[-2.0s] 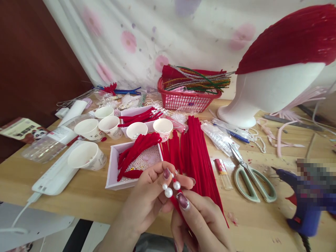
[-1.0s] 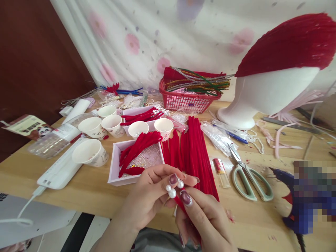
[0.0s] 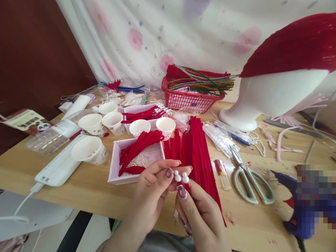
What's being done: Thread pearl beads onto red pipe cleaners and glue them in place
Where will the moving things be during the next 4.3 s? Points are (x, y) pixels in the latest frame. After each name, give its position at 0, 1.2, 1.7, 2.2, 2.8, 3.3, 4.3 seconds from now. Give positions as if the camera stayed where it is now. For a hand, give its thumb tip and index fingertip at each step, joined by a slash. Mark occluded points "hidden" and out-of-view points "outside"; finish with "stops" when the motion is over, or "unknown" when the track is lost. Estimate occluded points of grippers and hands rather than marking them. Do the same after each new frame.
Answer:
red pipe cleaners tipped with pearl beads: (182, 183) (185, 185) (179, 185) (177, 183) (175, 179) stops
left hand: (174, 167)/(178, 165) (180, 170)/(186, 175) (185, 174)/(190, 176) (184, 172)/(187, 175) (180, 169)/(186, 170) (179, 171)/(185, 167) (178, 176)/(182, 168)
right hand: (178, 186)/(174, 205) (178, 184)/(176, 213) (180, 228)/(179, 184) (180, 216)/(168, 178) (180, 193)/(170, 178) (178, 193)/(169, 179) (176, 185)/(167, 176)

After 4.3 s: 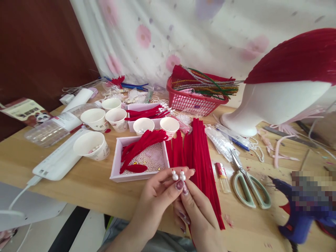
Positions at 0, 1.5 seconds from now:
left hand: (184, 177)/(187, 169) (186, 180)/(192, 176)
right hand: (181, 185)/(169, 176) (189, 176)/(185, 177)

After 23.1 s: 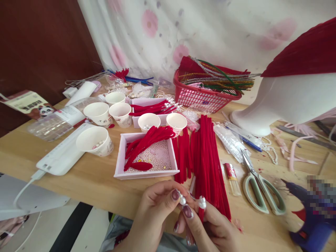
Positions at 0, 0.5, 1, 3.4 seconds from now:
red pipe cleaners tipped with pearl beads: (193, 208) (197, 221) (188, 202) (199, 205)
left hand: (178, 191)/(187, 197) (194, 222)/(195, 212) (200, 207)/(198, 192) (209, 207)/(212, 210)

